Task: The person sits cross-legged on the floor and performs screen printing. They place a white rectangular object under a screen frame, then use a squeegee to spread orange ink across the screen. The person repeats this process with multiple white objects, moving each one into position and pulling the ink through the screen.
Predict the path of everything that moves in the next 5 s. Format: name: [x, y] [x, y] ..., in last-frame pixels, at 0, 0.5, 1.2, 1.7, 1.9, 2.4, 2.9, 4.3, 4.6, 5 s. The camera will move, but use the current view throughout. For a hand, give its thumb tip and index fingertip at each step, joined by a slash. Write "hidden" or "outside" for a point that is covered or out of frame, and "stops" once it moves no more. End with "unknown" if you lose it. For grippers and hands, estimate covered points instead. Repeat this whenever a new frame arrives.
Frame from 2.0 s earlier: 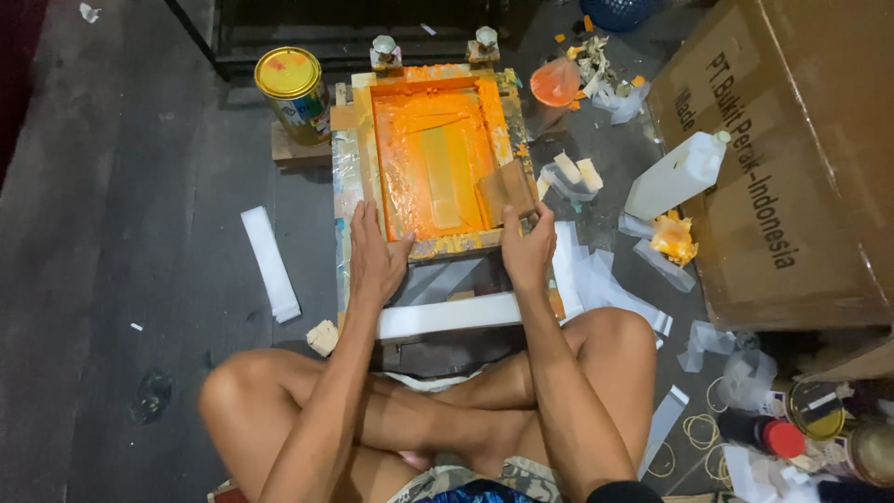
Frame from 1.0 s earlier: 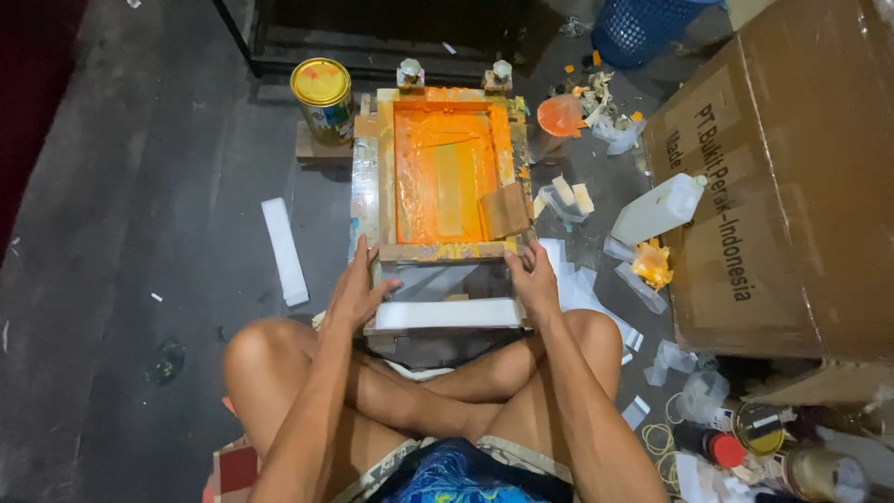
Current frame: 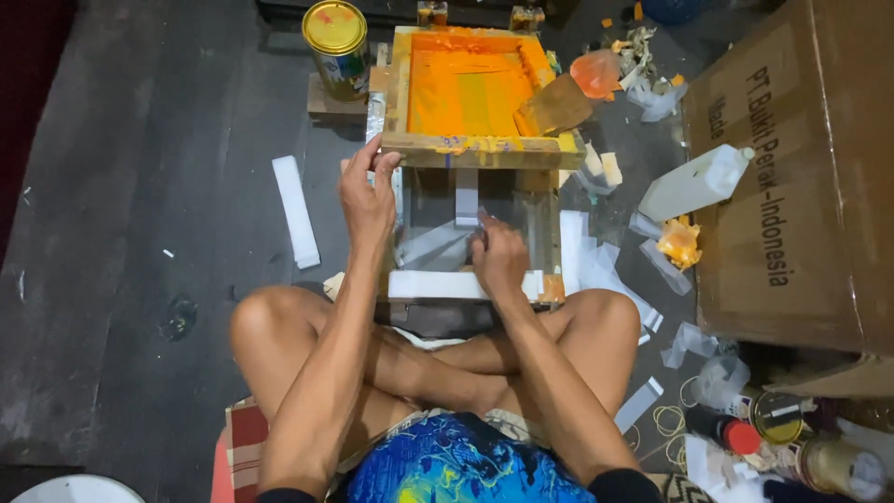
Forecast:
wooden screen frame with orange ink: [475, 92] [475, 109] [469, 138] stops
translucent white strip: [467, 194] [485, 243] [386, 148] [285, 197] [304, 199] [305, 203] [305, 205] [300, 211] stops
left hand: [396, 154]/[386, 136] [402, 176]/[390, 161] [353, 208]/[352, 200] [282, 203]/[290, 206] [283, 202]/[293, 210] [295, 218]/[292, 217] [293, 214]/[292, 212] [396, 243]/[398, 244] [420, 289]/[419, 277] [423, 273]/[415, 276]
right hand: [475, 238]/[479, 222] [522, 246]/[517, 244] [447, 174]/[447, 173] [305, 213]/[311, 203] [307, 215]/[311, 207] [309, 212]/[310, 199] [319, 223]/[323, 208] [458, 261]/[451, 249] [462, 295]/[463, 276] [464, 286]/[464, 272]

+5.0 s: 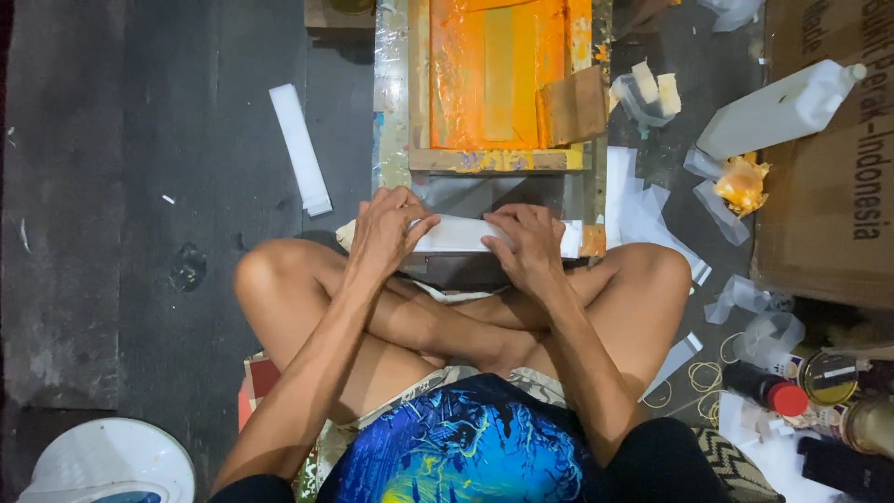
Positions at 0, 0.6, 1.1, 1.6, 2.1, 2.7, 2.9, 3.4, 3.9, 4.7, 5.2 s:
wooden screen frame with orange ink: [499, 67] [499, 67] [499, 67] [499, 67] [499, 67] [486, 38] [496, 28] outside outside outside outside
translucent white strip: [462, 231] [478, 223] [546, 279] [539, 252] [490, 210] [504, 211] [512, 188] [460, 149] [492, 116] [486, 116] [487, 122]
left hand: [437, 223]/[428, 226] [450, 205]/[454, 206] [461, 250]/[469, 214] [465, 224]/[461, 196] [427, 173]/[425, 154] [403, 164]/[395, 145] [410, 146]/[393, 117] [389, 77]/[374, 32] [385, 58]/[368, 10] [381, 63]/[366, 15] [387, 72]/[373, 25]
right hand: [485, 238]/[485, 220] [506, 230]/[501, 225] [560, 253]/[569, 210] [578, 237]/[565, 197] [558, 226]/[554, 208] [566, 221]/[551, 209] [554, 207]/[544, 190] [490, 224]/[479, 206] [491, 207]/[490, 171] stops

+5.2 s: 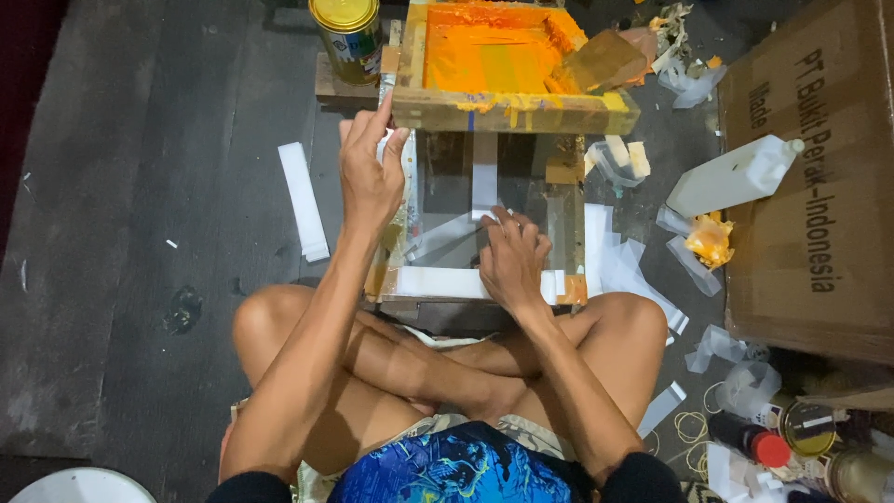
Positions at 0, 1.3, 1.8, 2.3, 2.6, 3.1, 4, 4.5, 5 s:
wooden screen frame with orange ink: [500, 57] [489, 92] [484, 113] [479, 106] stops
wooden squeegee: [602, 63] [602, 63] [602, 63] [602, 63] [515, 126] [484, 36] [488, 151] [488, 45] [489, 56]
translucent white strip: [485, 175] [482, 200] hidden hidden hidden hidden hidden hidden hidden
left hand: [404, 130]/[394, 92] [415, 180]/[401, 151] [415, 214]/[404, 192] [445, 175]/[403, 156] [438, 136]/[398, 112] [457, 105]/[455, 68] [452, 192]/[454, 176] [455, 117]/[446, 112] [453, 116]/[450, 105]
right hand: [489, 247]/[484, 219] [487, 245]/[486, 221] [502, 247]/[492, 234] [550, 189]/[589, 173] [522, 172]/[532, 148] [498, 87]/[492, 76] [500, 198]/[496, 151] [488, 115]/[507, 65] [493, 108]/[497, 96]

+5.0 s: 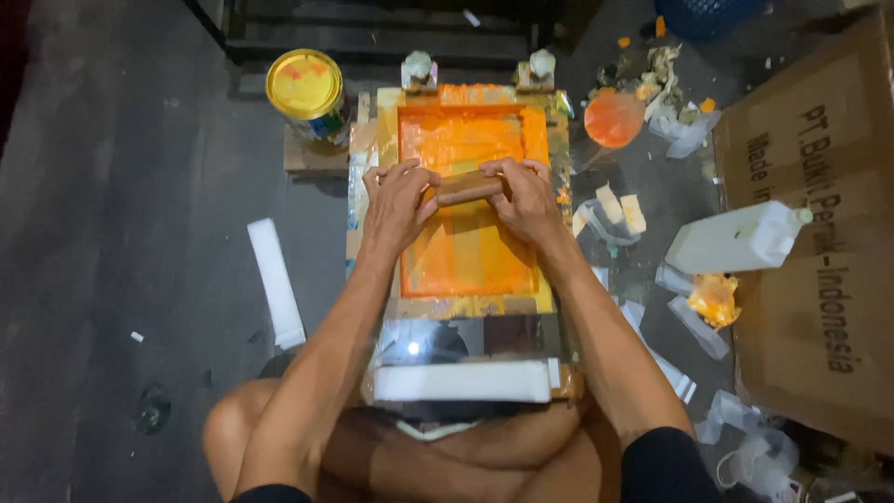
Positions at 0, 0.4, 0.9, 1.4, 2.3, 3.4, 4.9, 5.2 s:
wooden squeegee: [468, 189] [478, 376] [468, 289] [466, 129] [468, 377] [457, 278] [439, 200] [437, 338]
left hand: [439, 197]/[435, 187] [437, 271]/[437, 262] [441, 246]/[428, 238] [440, 171]/[431, 168] [437, 279]/[432, 268] [431, 235]/[437, 223] [429, 207]/[433, 192] [426, 258]/[431, 246]
right hand: [483, 187]/[486, 176] [498, 264]/[490, 238] [481, 245]/[496, 193] [479, 174]/[493, 143] [485, 282]/[491, 234] [504, 230]/[490, 224] [489, 201]/[482, 187] [496, 256]/[487, 240]

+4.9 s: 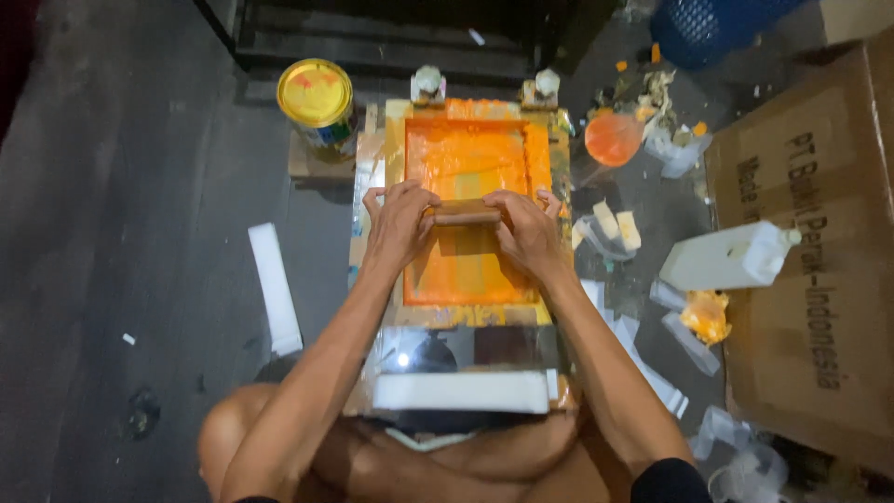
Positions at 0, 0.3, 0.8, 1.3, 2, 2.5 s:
wooden squeegee: [465, 214] [468, 269] [466, 263] [467, 175] [472, 276] [467, 245]
left hand: [435, 220]/[439, 206] [431, 269]/[436, 257] [433, 282]/[425, 278] [443, 192]/[434, 183] [434, 279]/[438, 274] [431, 267]/[427, 260]
right hand: [494, 216]/[487, 202] [499, 269]/[492, 253] [486, 276]/[498, 231] [485, 189]/[497, 154] [501, 276]/[496, 267] [491, 258]/[493, 217]

